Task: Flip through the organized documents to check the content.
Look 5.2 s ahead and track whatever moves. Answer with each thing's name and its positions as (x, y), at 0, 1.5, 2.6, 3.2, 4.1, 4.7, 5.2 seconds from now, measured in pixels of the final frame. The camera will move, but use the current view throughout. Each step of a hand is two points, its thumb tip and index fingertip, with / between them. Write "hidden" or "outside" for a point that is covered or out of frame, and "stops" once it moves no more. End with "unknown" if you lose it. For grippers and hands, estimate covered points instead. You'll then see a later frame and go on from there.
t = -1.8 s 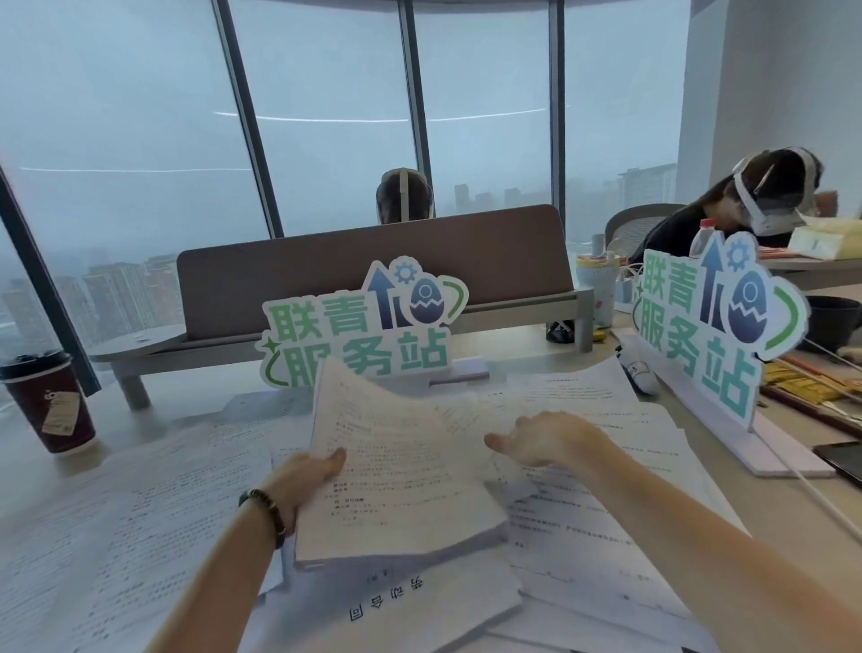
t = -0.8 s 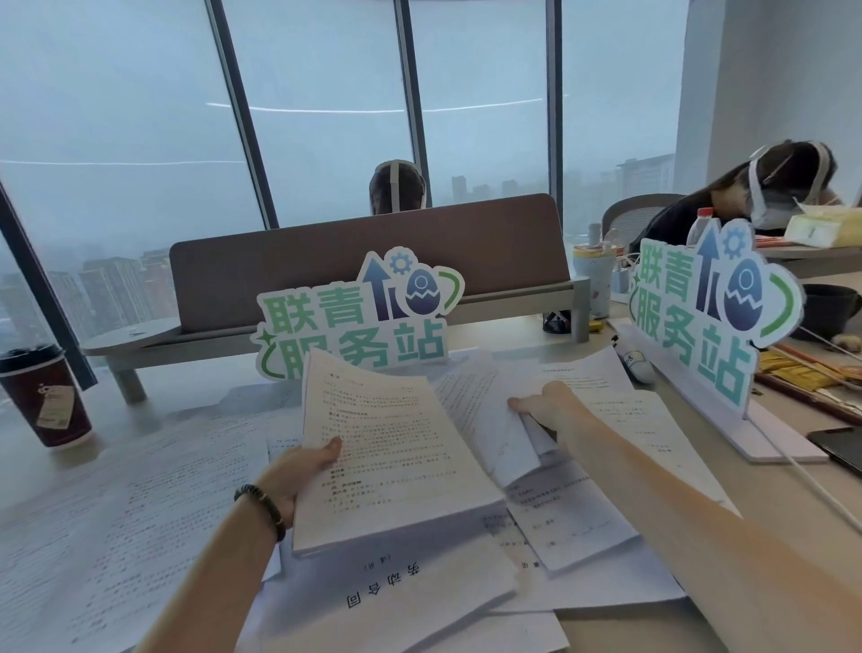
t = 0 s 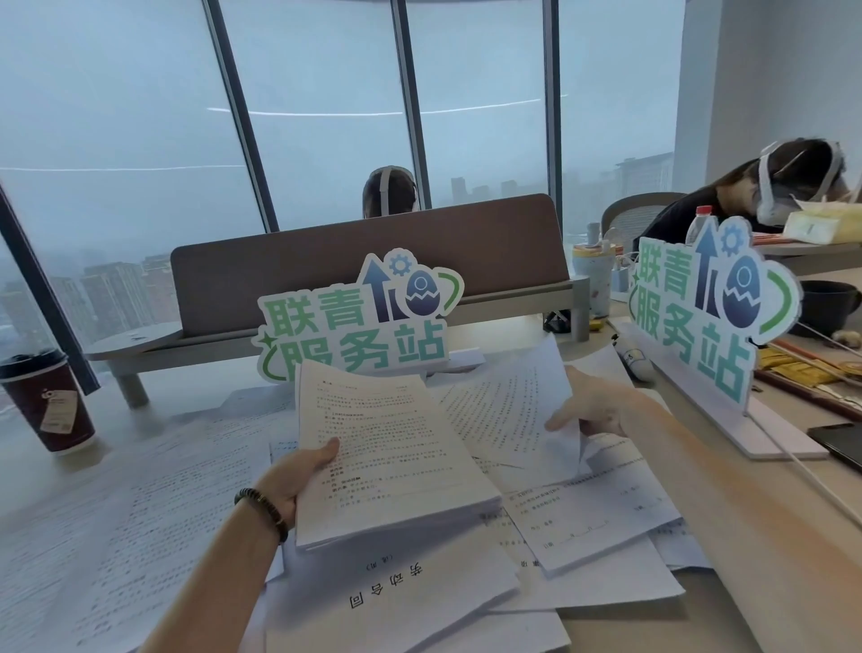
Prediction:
thick stack of printed documents: (385, 455) (388, 457) (380, 455) (379, 456) (351, 470) (343, 474) (337, 475)
few loose printed sheets: (505, 417) (521, 428) (526, 422) (528, 426) (455, 416) (433, 425) (437, 425)
left hand: (343, 448)/(355, 446) (347, 450)/(356, 450) (340, 446)/(353, 443) (336, 448)/(348, 448) (344, 424)/(355, 442) (352, 441)/(364, 443) (360, 451)/(364, 447)
right hand: (546, 435)/(536, 386) (570, 431)/(573, 401) (579, 403)/(590, 380) (554, 383)/(561, 386) (513, 405)/(509, 404) (499, 415)/(494, 405) (495, 409)/(498, 408)

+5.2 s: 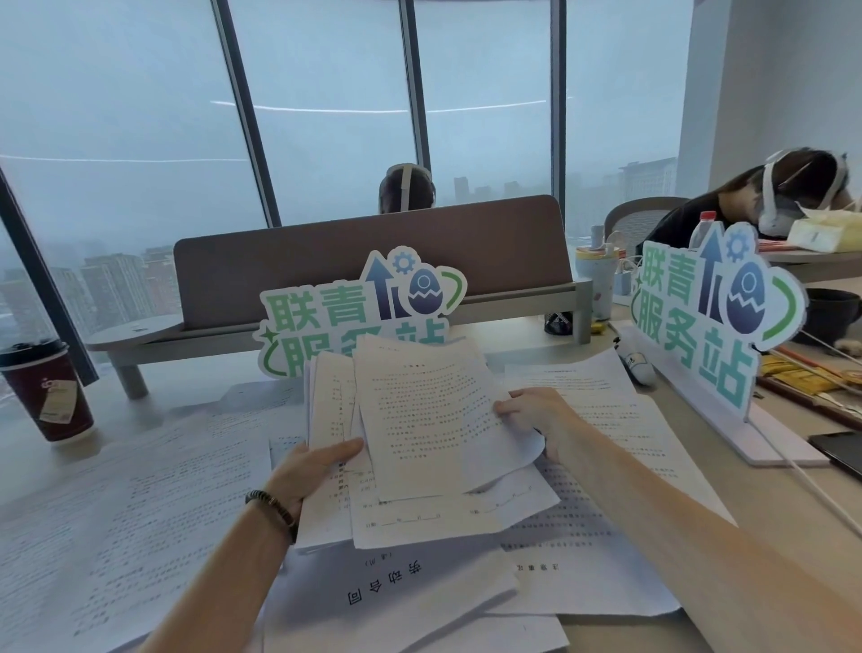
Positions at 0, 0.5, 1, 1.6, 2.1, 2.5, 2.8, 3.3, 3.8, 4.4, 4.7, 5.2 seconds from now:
thick stack of printed documents: (337, 471) (331, 466) (328, 453) (329, 432) (319, 426) (366, 440) (382, 439) (402, 435) (405, 370) (401, 426) (404, 461) (404, 458)
few loose printed sheets: (438, 424) (444, 419) (444, 408) (443, 403) (429, 419) (423, 420) (422, 416) (408, 421) (410, 371) (404, 424) (406, 458) (405, 455)
few loose printed sheets: (586, 518) (586, 518) (586, 518) (586, 518) (586, 518) (586, 518) (586, 518) (586, 518) (586, 518) (586, 518) (574, 494) (575, 488)
left hand: (361, 448)/(365, 444) (361, 445)/(364, 438) (360, 441)/(363, 434) (361, 437)/(368, 433) (344, 424)/(349, 424) (337, 415)/(346, 420) (353, 413)/(358, 414) (369, 434)/(369, 416) (358, 385)/(361, 378) (364, 423)/(371, 428) (361, 457)/(366, 464) (363, 454)/(368, 465)
right hand: (497, 409)/(500, 408) (501, 407)/(502, 406) (508, 403)/(511, 399) (497, 403)/(505, 400) (490, 412)/(491, 409) (477, 412)/(478, 403) (480, 408)/(475, 404) (463, 415)/(458, 397) (461, 362)/(472, 330) (505, 401)/(534, 403) (505, 433)/(532, 406) (533, 432)/(543, 381)

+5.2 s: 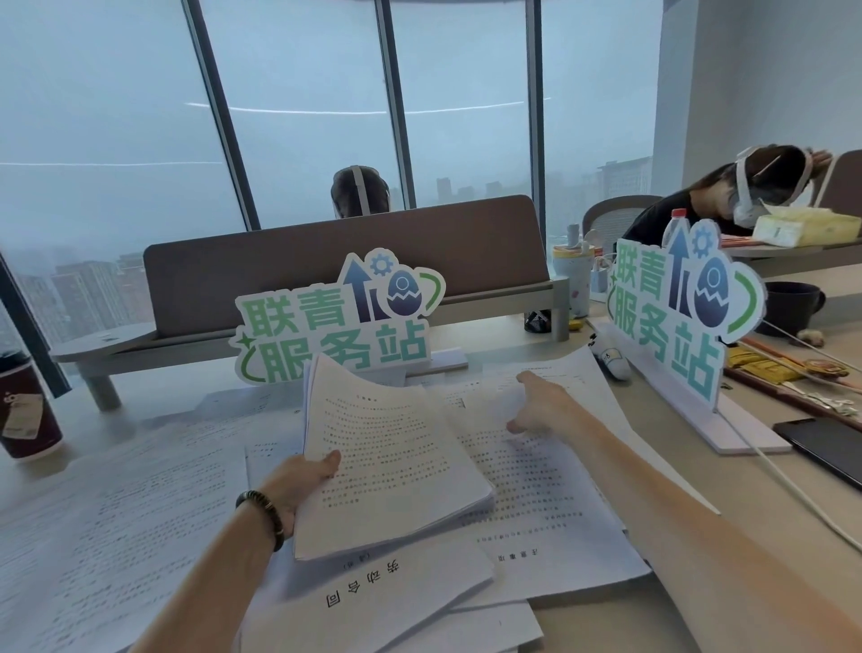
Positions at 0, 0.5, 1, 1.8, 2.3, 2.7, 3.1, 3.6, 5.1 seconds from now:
thick stack of printed documents: (384, 460) (382, 461) (383, 461) (380, 455) (381, 458) (359, 450) (323, 444) (392, 444) (378, 376)
few loose printed sheets: (385, 458) (383, 459) (384, 458) (380, 452) (381, 455) (359, 447) hidden hidden hidden
few loose printed sheets: (539, 485) (529, 461) (531, 454) (544, 438) (511, 371) (432, 283) (408, 389) (402, 430) (324, 359)
left hand: (342, 459)/(348, 469) (338, 459)/(345, 466) (342, 460)/(346, 468) (337, 454)/(345, 455) (339, 454)/(346, 456) (335, 439)/(343, 442) (332, 402)/(357, 414) (354, 438)/(369, 437) (320, 371)/(330, 363)
right hand: (512, 430)/(521, 379) (542, 415)/(578, 410) (567, 414)/(582, 384) (548, 382)/(559, 365) (491, 285)/(510, 288) (464, 201)/(471, 198) (485, 341)/(489, 341) (461, 388)/(460, 389) (419, 291)/(445, 253)

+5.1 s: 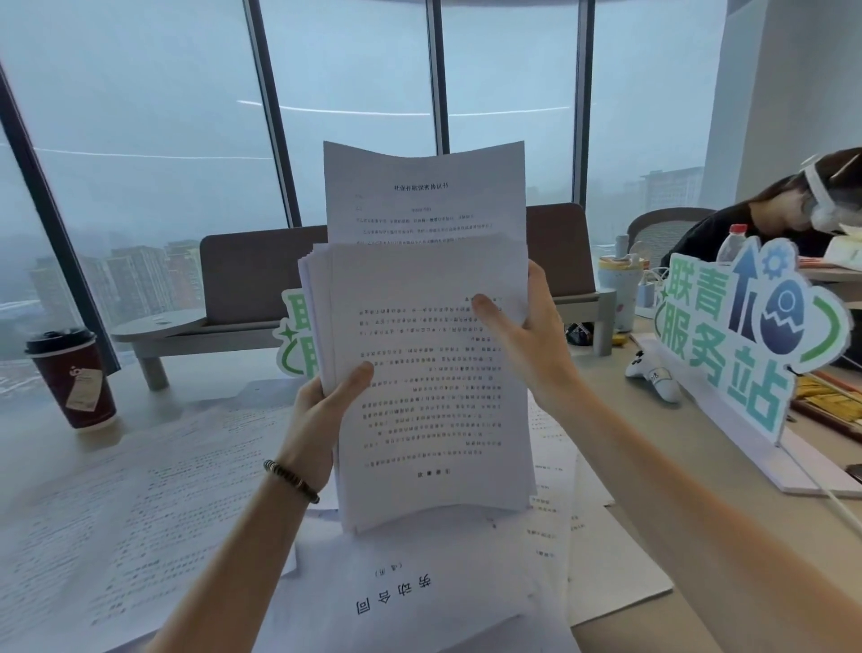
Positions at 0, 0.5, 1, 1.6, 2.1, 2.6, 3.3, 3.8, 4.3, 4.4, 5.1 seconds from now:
thick stack of printed documents: (426, 380) (426, 381) (427, 380) (424, 381) (420, 384) (416, 445) (412, 472) (405, 457) (400, 455) (399, 453) (408, 466)
few loose printed sheets: (431, 370) (431, 372) (432, 374) (426, 381) (423, 384) (418, 446) (413, 469) (405, 455) (402, 453) (400, 450) (410, 463)
printed form sheets with signature lines: (572, 505) (572, 505) (572, 505) (572, 505) (572, 505) (572, 505) (559, 488) (557, 491) (564, 488) (565, 474) (559, 461)
left hand: (368, 370)/(379, 363) (373, 375)/(381, 363) (372, 379)/(381, 362) (367, 382)/(380, 374) (378, 397)/(384, 391) (380, 430)/(381, 432) (371, 459)/(365, 463) (363, 448)/(364, 449) (363, 449)/(368, 443) (362, 445)/(370, 440) (372, 460)/(374, 458)
right hand: (473, 297)/(501, 260) (477, 223)/(542, 121) (502, 205)/(499, 163) (471, 311)/(487, 292) (466, 379)/(478, 371) (454, 398)/(466, 392) (517, 442)/(534, 405) (525, 422)/(548, 415) (549, 418)/(562, 416) (561, 399)/(574, 411) (548, 418)/(559, 416)

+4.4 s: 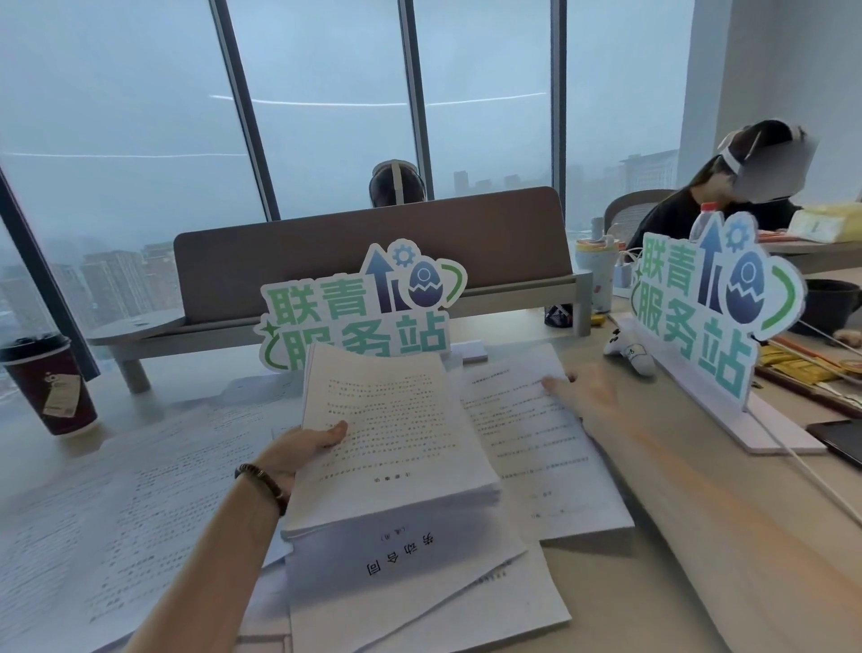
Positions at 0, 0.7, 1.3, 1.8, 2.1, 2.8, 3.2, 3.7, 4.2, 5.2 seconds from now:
thick stack of printed documents: (384, 439) (394, 451) (399, 459) (345, 447) (409, 430) (397, 360) (394, 364) (395, 368) (398, 376) (387, 442)
few loose printed sheets: (385, 436) (395, 449) (400, 457) hidden hidden hidden hidden hidden hidden hidden
printed form sheets with signature lines: (539, 444) (532, 432) (510, 366) (442, 376) (422, 423) (388, 350) (375, 350) (368, 356) (385, 368) (386, 436)
contract sheets with title cover: (401, 557) (401, 557) (401, 557) (401, 557) (401, 557) (401, 557) (401, 557) (401, 557) (401, 557) (435, 528)
left hand: (347, 434)/(355, 428) (357, 447)/(360, 446) (356, 442)/(361, 445) (350, 387)/(357, 411) (367, 403)/(376, 407) (353, 382)/(359, 374) (356, 388)/(364, 384) (358, 393)/(365, 383) (352, 374)/(360, 385) (350, 436)/(346, 451)
right hand: (541, 378)/(554, 390) (528, 397)/(539, 396) (479, 318)/(485, 323) (486, 335)/(489, 335) (463, 386)/(465, 393) (452, 349)/(463, 340) (437, 292)/(485, 224) (433, 243)/(419, 203) (428, 327)/(454, 318) (466, 450)/(479, 412)

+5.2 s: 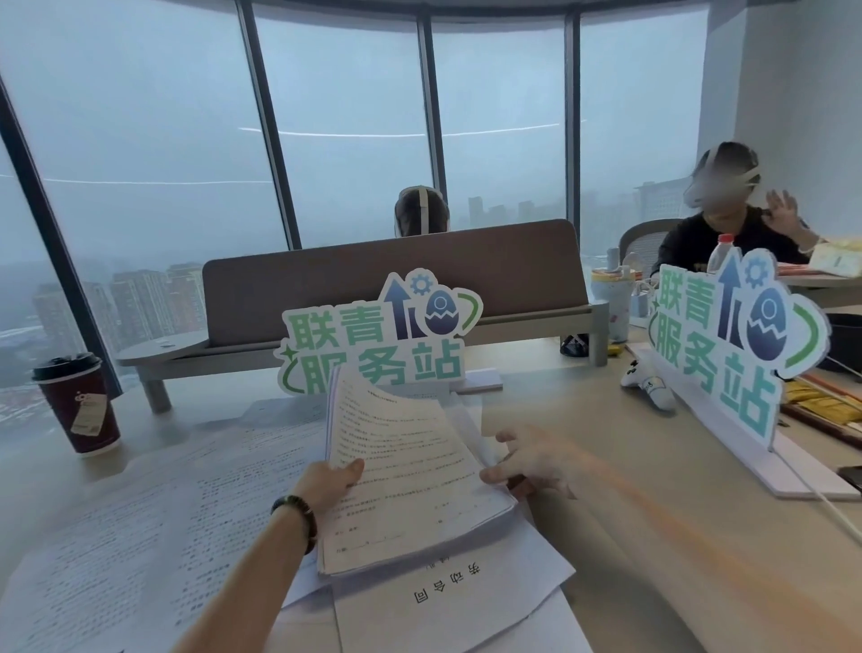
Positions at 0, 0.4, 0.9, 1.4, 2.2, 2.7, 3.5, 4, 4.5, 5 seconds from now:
thick stack of printed documents: (401, 471) (358, 462) (368, 470) (389, 481) (337, 481) (357, 458) (356, 459) (399, 470) (425, 461) (407, 392)
printed form sheets with signature lines: (403, 469) (359, 459) (370, 467) (390, 478) (339, 468) (360, 423) (359, 425) hidden hidden hidden
contract sheets with title cover: (451, 565) (450, 540) (485, 503) (509, 499) (443, 381) (459, 438) (460, 464) (440, 472) (435, 466) (398, 395)
left hand: (365, 464)/(361, 479) (321, 464)/(318, 471) (337, 464)/(335, 472) (354, 472)/(356, 481) (360, 452)/(359, 469) (378, 486)/(386, 479) (358, 440)/(369, 456) (368, 419)/(384, 446) (382, 452)/(390, 454) (359, 405)/(368, 402)
right hand: (481, 483)/(494, 444) (472, 493)/(480, 459) (502, 447)/(515, 459) (497, 451)/(501, 456) (476, 303)/(470, 307) (497, 406)/(504, 400) (523, 397)/(531, 410) (496, 408)/(500, 420) (490, 415)/(484, 398) (464, 332)/(465, 304)

